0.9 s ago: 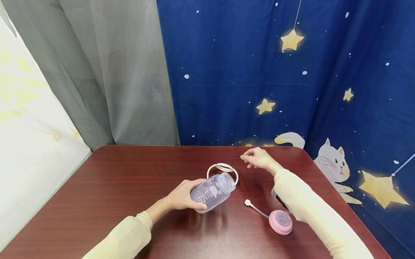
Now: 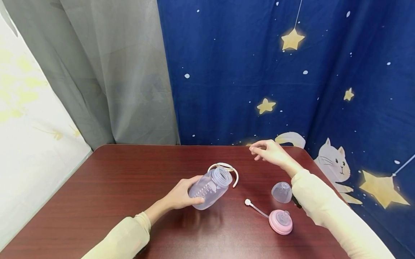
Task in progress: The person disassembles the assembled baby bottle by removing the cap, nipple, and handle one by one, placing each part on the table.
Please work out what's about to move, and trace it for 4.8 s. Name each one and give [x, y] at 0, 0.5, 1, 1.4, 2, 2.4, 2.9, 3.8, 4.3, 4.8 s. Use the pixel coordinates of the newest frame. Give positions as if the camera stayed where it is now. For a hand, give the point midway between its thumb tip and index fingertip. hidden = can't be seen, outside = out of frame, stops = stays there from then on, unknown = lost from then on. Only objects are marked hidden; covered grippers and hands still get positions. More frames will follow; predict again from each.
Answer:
clear baby bottle body: [210, 189] [210, 186] [211, 186] [211, 188] [212, 189] [212, 192] [213, 193] [213, 196] [212, 198] [213, 200]
left hand: [203, 190] [203, 189] [204, 189] [205, 191] [206, 194] [207, 196] [207, 196] [208, 200] [208, 202] [208, 204]
right hand: [246, 149] [255, 146] [256, 149] [256, 151] [255, 154] [255, 158] [253, 161] [254, 166] stops

